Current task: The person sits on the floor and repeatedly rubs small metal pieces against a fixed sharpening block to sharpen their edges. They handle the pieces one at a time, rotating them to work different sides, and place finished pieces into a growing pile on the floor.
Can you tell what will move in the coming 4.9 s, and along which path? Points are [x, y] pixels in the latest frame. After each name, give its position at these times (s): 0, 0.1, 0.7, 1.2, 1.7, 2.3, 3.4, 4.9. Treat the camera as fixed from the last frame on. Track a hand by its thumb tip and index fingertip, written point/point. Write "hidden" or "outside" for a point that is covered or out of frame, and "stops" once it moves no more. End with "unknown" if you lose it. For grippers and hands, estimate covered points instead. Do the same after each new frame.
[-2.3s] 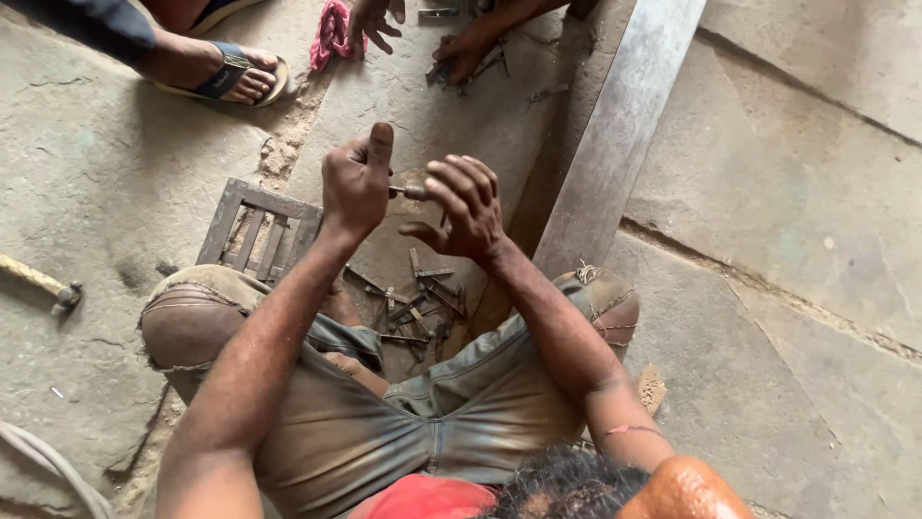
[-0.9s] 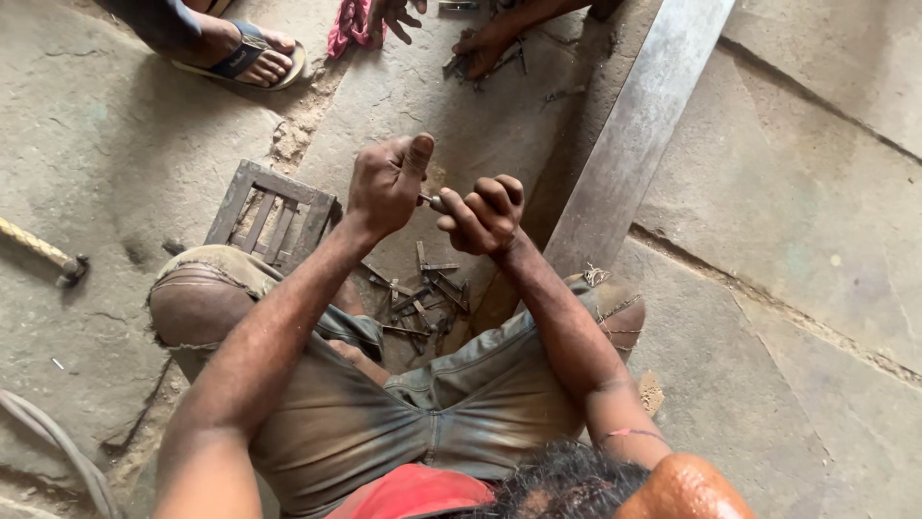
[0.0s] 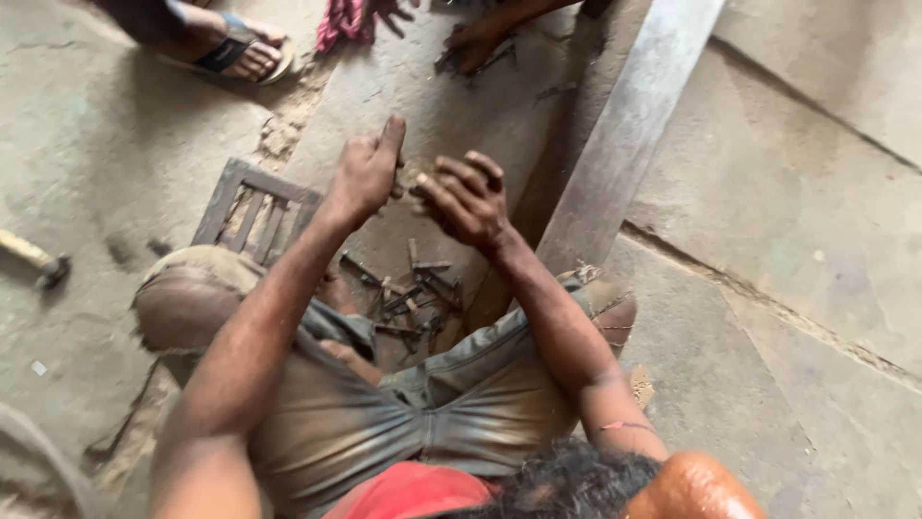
T-handle tap wrench: [419, 192] [416, 198] [414, 189] [421, 199] [420, 171] [438, 191] [415, 169] [420, 201]
left hand: [390, 118]/[391, 171] [394, 127]/[391, 176] [415, 145]/[388, 173] [405, 138]/[396, 177] [391, 124]/[379, 160] [432, 166]/[400, 179] [382, 112]/[369, 153] [418, 149]/[388, 168]
right hand: [408, 205]/[417, 177] [411, 208]/[418, 181] [423, 170]/[416, 162] [418, 214]/[419, 188] [452, 164]/[433, 155] [459, 164]/[430, 178] [419, 205]/[435, 155] [432, 155]/[415, 188]

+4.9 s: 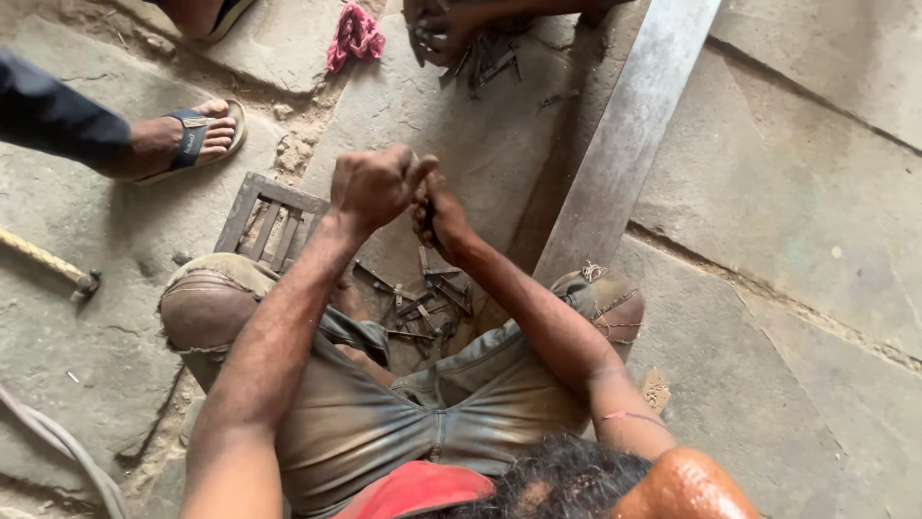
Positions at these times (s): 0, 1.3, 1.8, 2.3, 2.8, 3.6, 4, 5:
T-handle tap wrench: [428, 211] [404, 166] [427, 179] [419, 179] [409, 170] [416, 165] [413, 163] [410, 154]
left hand: [425, 159]/[398, 179] [360, 105]/[377, 150] [409, 131]/[391, 163] [393, 110]/[393, 150] [366, 101]/[383, 143] [370, 98]/[384, 145] [367, 100]/[383, 144] [380, 87]/[388, 132]
right hand: [440, 167]/[424, 198] [418, 193]/[427, 162] [452, 156]/[450, 142] [685, 133]/[501, 64] [419, 201]/[426, 153] [430, 199]/[443, 124] [426, 196]/[429, 154] [430, 165]/[431, 142]

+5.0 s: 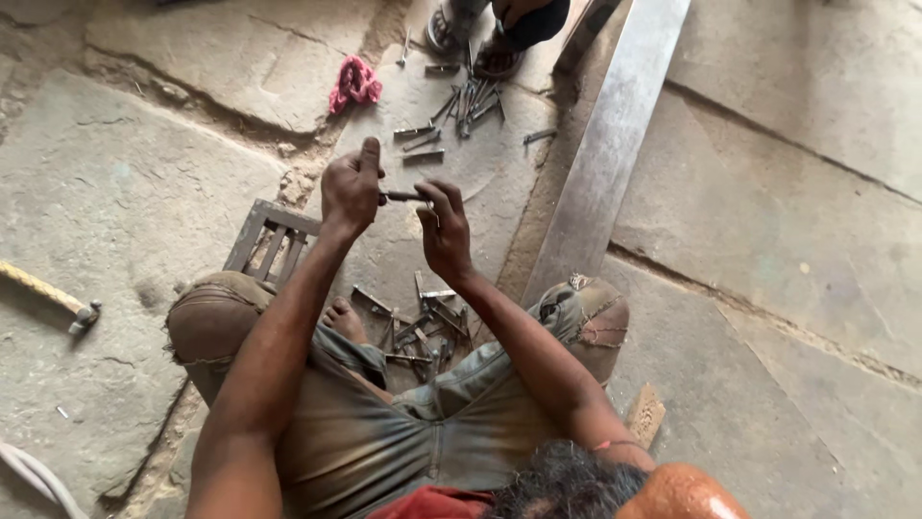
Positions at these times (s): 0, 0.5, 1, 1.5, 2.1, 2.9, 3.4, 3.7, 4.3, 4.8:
T-handle tap wrench: [403, 196] [410, 219] [384, 200] [378, 203] [393, 212] [398, 219] [391, 201] [395, 231] [382, 218] [384, 233]
small metal bracket: hidden hidden hidden hidden hidden hidden hidden [386, 189] [345, 175] [371, 189]
left hand: [375, 140]/[383, 179] [414, 186]/[393, 200] [350, 149]/[359, 181] [339, 143]/[355, 175] [384, 167]/[372, 190] [378, 160]/[373, 192] [357, 145]/[360, 186] [381, 186]/[376, 199] [344, 154]/[348, 200] [382, 172]/[386, 192]
right hand: [422, 205]/[422, 184] [422, 194]/[411, 216] [399, 205]/[402, 199] [395, 222]/[408, 188] [407, 197]/[402, 200] [410, 199]/[400, 206] [405, 205]/[402, 198] [404, 195]/[383, 226] [407, 232]/[396, 182] [405, 249]/[384, 220]

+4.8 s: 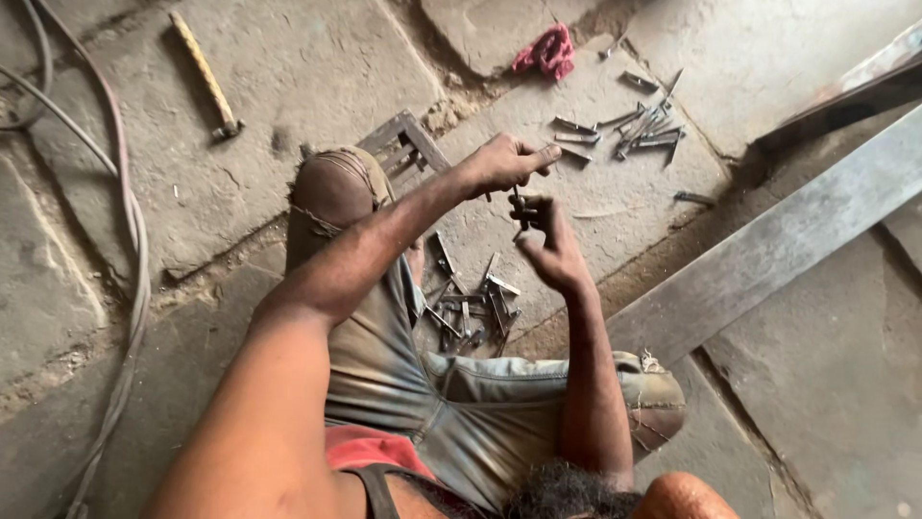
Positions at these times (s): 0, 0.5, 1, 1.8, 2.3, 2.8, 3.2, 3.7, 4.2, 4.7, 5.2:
T-handle tap wrench: [520, 211] [529, 216] [531, 224] [534, 215] [534, 214] [529, 221] [536, 220] [533, 220] [539, 220] [530, 242] [532, 217]
small metal bracket: [530, 164] [543, 188] [546, 187] [547, 182] [551, 189] [553, 191] [550, 194] [557, 192] [561, 188] [556, 202] [555, 183]
left hand: [552, 156]/[539, 174] [544, 191]/[548, 173] [547, 193]/[551, 182] [548, 188]/[550, 183] [547, 192]/[552, 187] [551, 194]/[555, 187] [554, 198]/[554, 193] [551, 195]/[553, 187] [554, 187]/[557, 178] [565, 205]/[567, 187] [559, 186]/[553, 174]
right hand: [529, 235]/[527, 200] [521, 218]/[524, 211] [520, 222]/[519, 218] [516, 223]/[523, 206] [519, 219]/[523, 207] [522, 222]/[522, 217] [513, 222]/[534, 214] [532, 215]/[527, 209] [531, 218]/[531, 211] [535, 239]/[520, 225] [519, 209]/[532, 184]

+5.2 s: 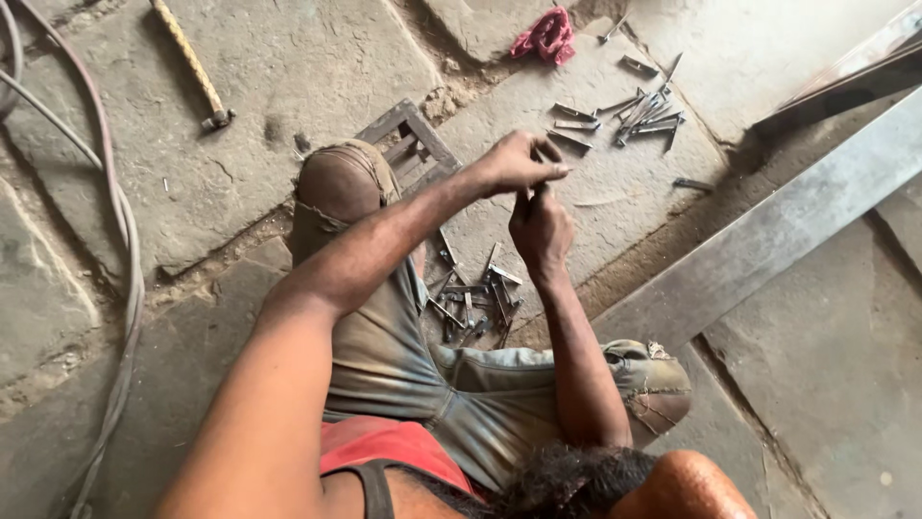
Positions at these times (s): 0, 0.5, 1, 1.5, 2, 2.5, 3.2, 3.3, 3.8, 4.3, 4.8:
T-handle tap wrench: [529, 203] [546, 179] [549, 188] [573, 177] [541, 169] [532, 170] [540, 171] [539, 166] [540, 177] [534, 185] [540, 186]
small metal bracket: [552, 168] [551, 151] [549, 136] [557, 153] [539, 136] hidden hidden hidden hidden hidden [554, 150]
left hand: [555, 172]/[548, 160] [566, 139]/[562, 141] [558, 143]/[551, 143] [562, 155]/[562, 156] [546, 125]/[534, 148] [534, 119]/[521, 140] [538, 123]/[526, 137] [542, 126]/[531, 142] [534, 124]/[535, 128] [553, 137]/[545, 144] [559, 164]/[559, 152]
right hand: [516, 194]/[529, 169] [544, 191]/[529, 172] [584, 180]/[554, 172] [564, 180]/[584, 148] [549, 186]/[544, 162] [578, 179]/[548, 176] [550, 192]/[553, 164] [554, 184]/[550, 164] [547, 203]/[558, 162] [532, 206]/[540, 161] [520, 189]/[538, 176]

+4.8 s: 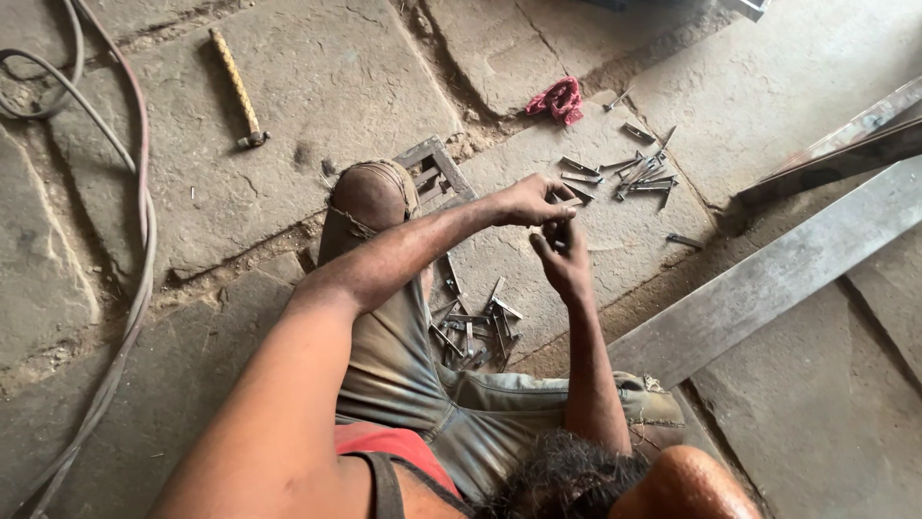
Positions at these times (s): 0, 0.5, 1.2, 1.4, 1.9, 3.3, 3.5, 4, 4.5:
T-handle tap wrench: [552, 234] [552, 229] [547, 234] [549, 240] [542, 232] [644, 255] [642, 250] [628, 234] [540, 221]
small metal bracket: [579, 192] [579, 192] [579, 192] [579, 192] [579, 192] [579, 192] [579, 192] [589, 190] [533, 176]
left hand: [572, 215]/[571, 204] [571, 207]/[575, 199] [561, 207]/[572, 202] [554, 204]/[567, 200] [550, 205]/[567, 201] [500, 292]/[501, 293] [554, 241]/[556, 239] [567, 207]/[566, 203] [522, 204]/[524, 197]
right hand: [533, 235]/[550, 224] [530, 233]/[547, 222] [526, 233]/[538, 214] [526, 242]/[546, 220] [531, 238]/[536, 222] [673, 230]/[661, 221] [659, 230]/[649, 228] [620, 232]/[626, 215] [539, 226]/[535, 208]

